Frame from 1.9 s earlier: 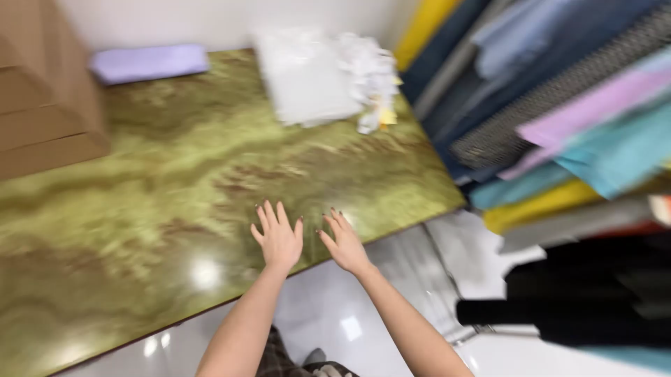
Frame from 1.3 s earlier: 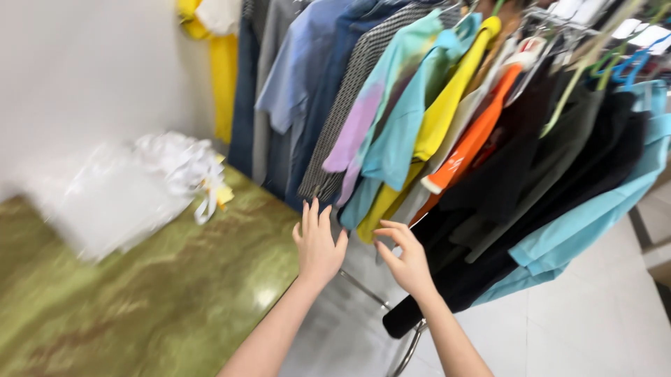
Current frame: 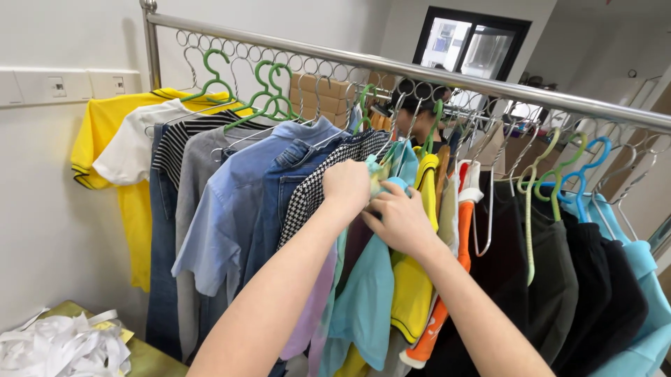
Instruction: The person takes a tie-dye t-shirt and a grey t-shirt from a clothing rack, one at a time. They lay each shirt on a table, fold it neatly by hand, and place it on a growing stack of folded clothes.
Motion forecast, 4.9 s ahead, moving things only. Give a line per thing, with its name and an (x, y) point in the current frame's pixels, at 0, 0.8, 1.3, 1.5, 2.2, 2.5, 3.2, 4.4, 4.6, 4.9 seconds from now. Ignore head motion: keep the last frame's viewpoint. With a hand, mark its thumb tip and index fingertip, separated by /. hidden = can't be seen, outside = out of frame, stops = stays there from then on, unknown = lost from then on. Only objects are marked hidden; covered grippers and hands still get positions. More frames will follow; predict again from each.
tie-dye t-shirt: (333, 246) (337, 240) (336, 241) (337, 241) (339, 244) (336, 255) (315, 300) outside outside outside
silver wire hanger: (386, 155) (388, 139) (388, 141) (390, 139) (391, 137) (379, 145) (334, 218) outside outside outside
left hand: (359, 176)/(358, 182) (354, 166)/(355, 174) (354, 167)/(356, 176) (358, 167)/(358, 176) (362, 172)/(360, 175) (344, 192)/(340, 193) (302, 282)/(291, 297) outside outside outside
right hand: (365, 216)/(369, 216) (367, 220)/(371, 217) (369, 223)/(372, 219) (370, 223)/(374, 219) (366, 223)/(370, 219) (369, 222)/(372, 220) (347, 240)/(349, 244) outside outside outside

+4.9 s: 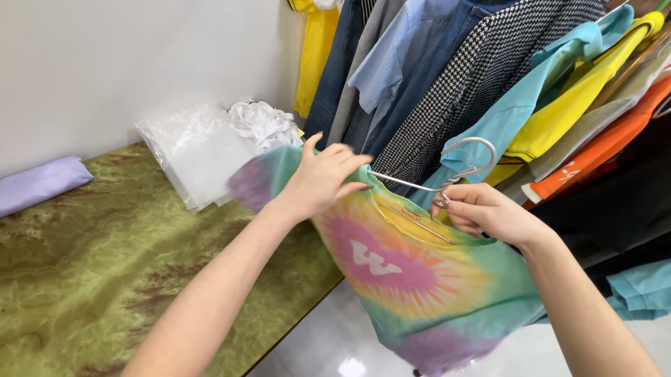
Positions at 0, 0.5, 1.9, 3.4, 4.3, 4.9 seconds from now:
tie-dye t-shirt: (393, 262) (382, 242) (394, 210) (421, 192) (428, 135) (432, 126)
silver wire hanger: (430, 199) (439, 188) (476, 155) (549, 119) (555, 17) (576, 6)
left hand: (368, 186)/(368, 159) (376, 179)/(369, 182) (335, 146)/(326, 158) (441, 129)/(432, 138) (443, 98)/(427, 107) (442, 101)/(427, 109)
right hand: (443, 203)/(439, 219) (435, 185)/(441, 206) (496, 156)/(499, 179) (538, 100)/(529, 127) outside/(572, 16) outside

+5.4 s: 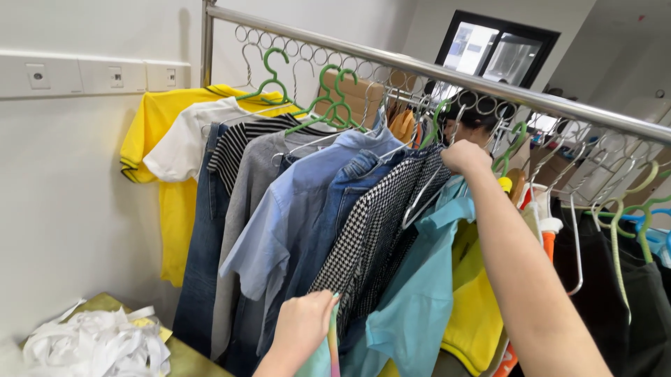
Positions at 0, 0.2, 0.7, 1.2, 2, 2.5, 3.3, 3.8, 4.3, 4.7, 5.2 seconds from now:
tie-dye t-shirt: (326, 351) outside outside outside hidden hidden hidden outside hidden hidden hidden
silver wire hanger: (435, 180) (428, 182) (419, 218) hidden hidden hidden hidden hidden hidden hidden hidden
left hand: (337, 298)/(323, 313) (331, 299)/(317, 314) (283, 338)/(277, 350) outside unknown
right hand: (446, 151)/(453, 166) (435, 149)/(461, 171) outside/(332, 339) outside outside unknown

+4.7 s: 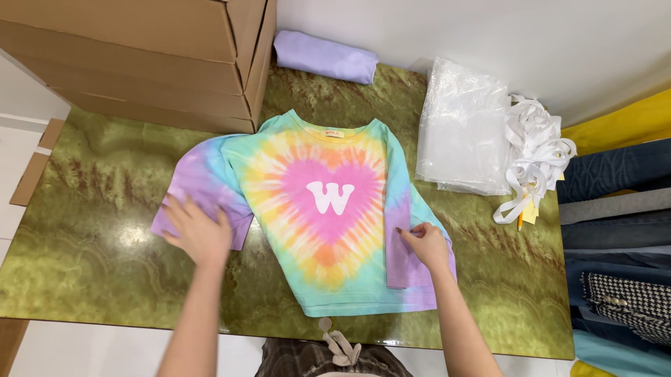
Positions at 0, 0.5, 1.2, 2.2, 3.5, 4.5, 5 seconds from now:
tie-dye t-shirt: (333, 218) (331, 217) (325, 222) (247, 207) (298, 201) (330, 177) (329, 173)
left hand: (216, 212)/(186, 197) (202, 230)/(196, 207) (210, 229)/(190, 211) (166, 194)/(175, 185) (169, 172)/(169, 172) (228, 176)/(214, 172) (205, 154)/(182, 146)
right hand: (397, 233)/(412, 235) (415, 228)/(416, 227) (409, 178)/(403, 175) (182, 156)/(189, 163) (354, 158)/(359, 157) (387, 240)/(401, 237) (410, 224)/(421, 219)

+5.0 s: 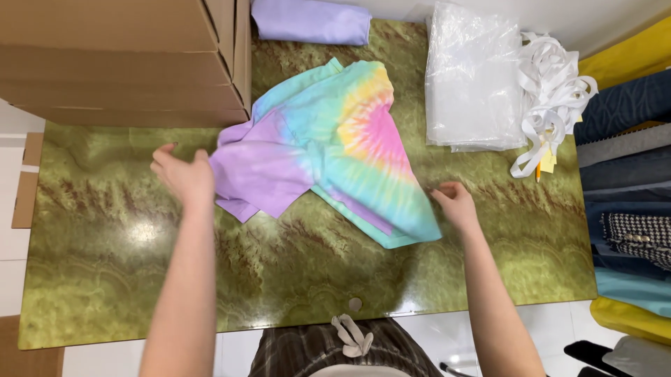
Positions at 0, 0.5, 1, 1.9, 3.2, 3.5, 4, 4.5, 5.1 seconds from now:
tie-dye t-shirt: (335, 152) (332, 151) (329, 145) (330, 150) (332, 168) (332, 172) (333, 171) (330, 177) (334, 185)
left hand: (203, 155)/(176, 150) (336, 224)/(337, 216) (335, 210)/(321, 210) (363, 231)/(366, 226) (326, 239)/(308, 241) (322, 252)/(314, 252) (304, 253)/(311, 258) (301, 262)/(286, 252) (300, 263)/(294, 260)
right hand: (429, 193)/(439, 186) (371, 226)/(381, 202) (383, 209)/(386, 205) (398, 192)/(398, 195) (380, 251)/(389, 221) (374, 257)/(384, 240) (374, 247)/(380, 245) (373, 245)/(379, 244) (309, 284)/(316, 281)

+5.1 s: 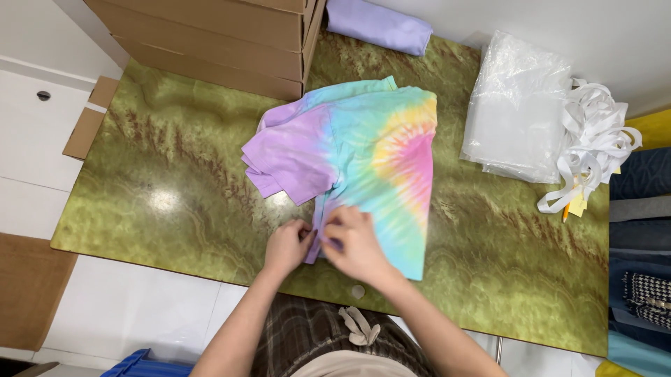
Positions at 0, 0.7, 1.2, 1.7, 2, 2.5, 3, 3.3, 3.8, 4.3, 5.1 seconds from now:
tie-dye t-shirt: (362, 173) (353, 179) (363, 187) (365, 184) (367, 186) (366, 183) (365, 182) (370, 186) (371, 178) (402, 190) (406, 195)
left hand: (314, 235)/(309, 231) (265, 164)/(229, 165) (258, 178)/(254, 178) (253, 177)/(247, 183) (263, 186)/(254, 190) (306, 164)/(304, 172) (340, 156)/(338, 148) (280, 168)/(261, 153) (302, 170)/(297, 172) (441, 167)/(432, 172) (372, 132)/(352, 122)
right hand: (322, 247)/(330, 245) (401, 205)/(421, 202) (437, 208)/(443, 210) (356, 191)/(365, 171) (280, 228)/(289, 206) (301, 193)/(311, 185) (440, 169)/(435, 174) (436, 190)/(446, 194) (434, 183)/(459, 172) (415, 200)/(420, 194) (428, 144)/(455, 123)

